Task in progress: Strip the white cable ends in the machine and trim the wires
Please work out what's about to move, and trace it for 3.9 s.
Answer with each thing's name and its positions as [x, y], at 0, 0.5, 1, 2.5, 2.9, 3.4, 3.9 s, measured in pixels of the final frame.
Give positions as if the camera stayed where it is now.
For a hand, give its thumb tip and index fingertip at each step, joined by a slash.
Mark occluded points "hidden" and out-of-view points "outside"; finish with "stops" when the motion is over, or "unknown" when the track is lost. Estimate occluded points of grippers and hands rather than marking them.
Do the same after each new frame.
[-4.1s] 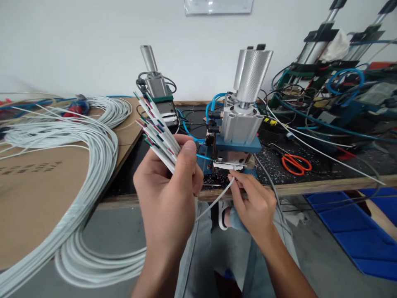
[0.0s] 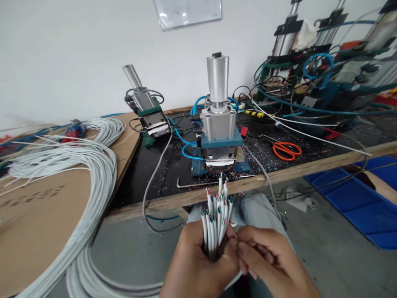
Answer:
bundle of white cables: [215, 225] [218, 226] [219, 231] [229, 236] [202, 234] [200, 235] [205, 234]
single white cable: [234, 279] [240, 277] [238, 287] [236, 295] [224, 296] [219, 297] [220, 294]
left hand: [237, 241]/[235, 245] [233, 249]/[236, 256] [237, 259]/[234, 272] [232, 269]/[234, 275] [231, 238]/[231, 258] [229, 234]/[228, 257] [229, 235]/[226, 242]
right hand: [237, 245]/[237, 267] [236, 249]/[244, 272] [237, 252]/[244, 280] [235, 261]/[253, 293] [231, 242]/[228, 265] [228, 242]/[222, 263] [227, 240]/[225, 262]

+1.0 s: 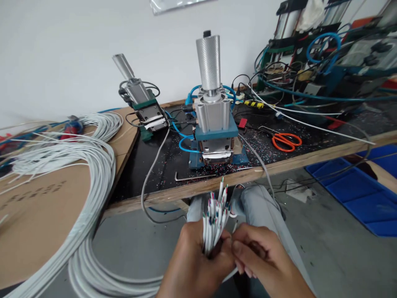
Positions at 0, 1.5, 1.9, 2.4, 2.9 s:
bundle of white cables: [214, 222] [225, 227] [196, 225] [195, 226] [200, 224]
single white cable: [231, 273] [230, 280] [217, 282] [212, 282] [213, 280]
left hand: [231, 248]/[228, 260] [227, 257]/[228, 263] [226, 229]/[224, 248] [223, 225]/[222, 246] [223, 225]/[221, 232]
right hand: [231, 241]/[238, 267] [229, 249]/[247, 279] [225, 233]/[223, 253] [222, 232]/[217, 252] [222, 230]/[220, 250]

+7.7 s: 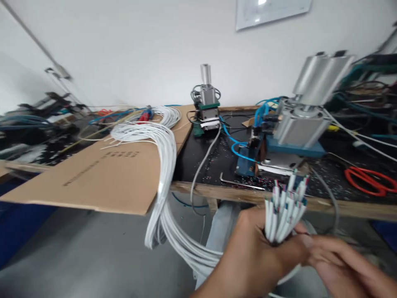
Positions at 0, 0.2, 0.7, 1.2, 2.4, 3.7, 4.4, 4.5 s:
bundle of white cables: [281, 217] [268, 216] [260, 238] [258, 248] [252, 237] [254, 245] [259, 230] [255, 222]
single white cable: [290, 274] [292, 274] outside [290, 297] [266, 291] [272, 248] [277, 268] [281, 261]
left hand: [314, 248]/[305, 247] [306, 235]/[303, 242] [287, 265]/[294, 278] [278, 275]/[278, 285] [270, 242]/[271, 257] [266, 243]/[269, 264] [279, 233]/[279, 252] [280, 228]/[278, 247]
right hand: [304, 247]/[296, 235] [295, 245]/[289, 249] [292, 269]/[304, 297] [292, 253]/[276, 253] [276, 248]/[265, 267] [280, 245]/[265, 264] [284, 245]/[269, 252] [287, 249]/[278, 238]

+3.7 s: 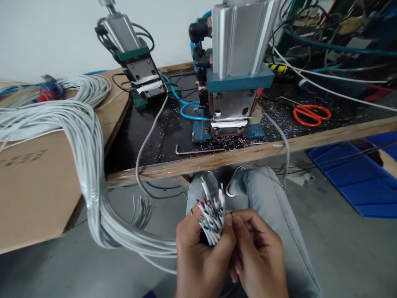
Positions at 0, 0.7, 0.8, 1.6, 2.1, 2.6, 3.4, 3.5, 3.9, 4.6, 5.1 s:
bundle of white cables: [212, 219] [214, 203] [208, 196] [167, 118] [174, 102] [169, 101] [162, 100] [162, 103] [169, 111] [159, 87] [167, 94]
single white cable: [231, 215] [235, 237] [237, 229] [231, 166] [231, 158] [232, 155] [224, 157] [224, 157] [228, 159] [228, 166] [227, 163]
left hand: [225, 212]/[229, 233] [235, 199]/[236, 218] [234, 193]/[234, 214] [200, 110]/[203, 113] [204, 98]/[209, 102] unknown
right hand: [235, 212]/[227, 233] [240, 209]/[229, 219] [243, 212]/[234, 204] [243, 143]/[234, 139] [242, 134]/[235, 129] [242, 130]/[234, 126] [238, 131]/[227, 125] [238, 133]/[228, 126] [242, 139]/[229, 130] [242, 138]/[232, 131] [241, 133]/[232, 127]

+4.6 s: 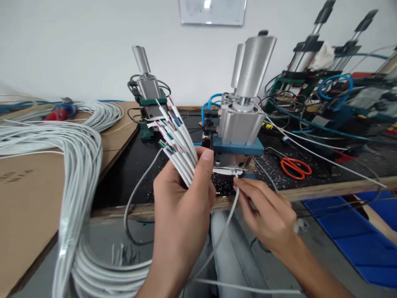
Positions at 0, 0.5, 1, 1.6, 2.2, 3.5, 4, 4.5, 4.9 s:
bundle of white cables: [182, 153] [187, 159] [184, 157] [183, 160] [184, 160] [205, 198] [211, 223] [215, 225] [223, 268]
single white cable: [228, 219] [227, 214] [226, 208] [226, 200] [224, 203] [234, 250] [238, 278] [236, 278] outside
left hand: [214, 150]/[214, 164] [220, 155]/[224, 167] [221, 153]/[224, 165] [215, 153]/[220, 162] [216, 155]/[220, 168] [235, 194]/[235, 202] [246, 226]/[241, 232] [248, 235]/[244, 244] [225, 284]/[228, 297]
right hand: [241, 190]/[233, 183] [241, 184]/[233, 178] [239, 182]/[233, 176] [239, 182]/[231, 176] [236, 183]/[230, 176] [255, 236]/[234, 226] unknown

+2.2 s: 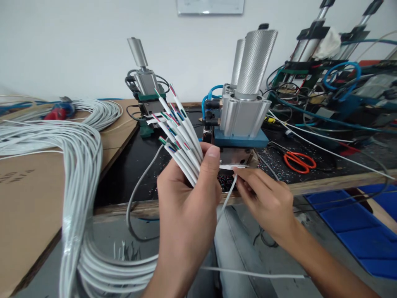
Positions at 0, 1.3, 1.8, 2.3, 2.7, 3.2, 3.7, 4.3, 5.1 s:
bundle of white cables: [185, 153] [208, 192] [215, 217] [218, 220] [227, 262] [217, 254] [218, 258] [221, 253] [230, 269]
single white cable: [227, 197] [238, 244] [244, 272] [241, 272] outside hidden hidden hidden hidden
left hand: [218, 147]/[222, 160] [238, 188]/[239, 196] [251, 220]/[246, 226] [253, 229]/[248, 238] [229, 277]/[232, 290] [225, 268]/[217, 275] [226, 269]/[218, 278] [230, 264]/[224, 270] [248, 282]/outside
right hand: [239, 177]/[233, 170] [259, 230]/[238, 220] unknown

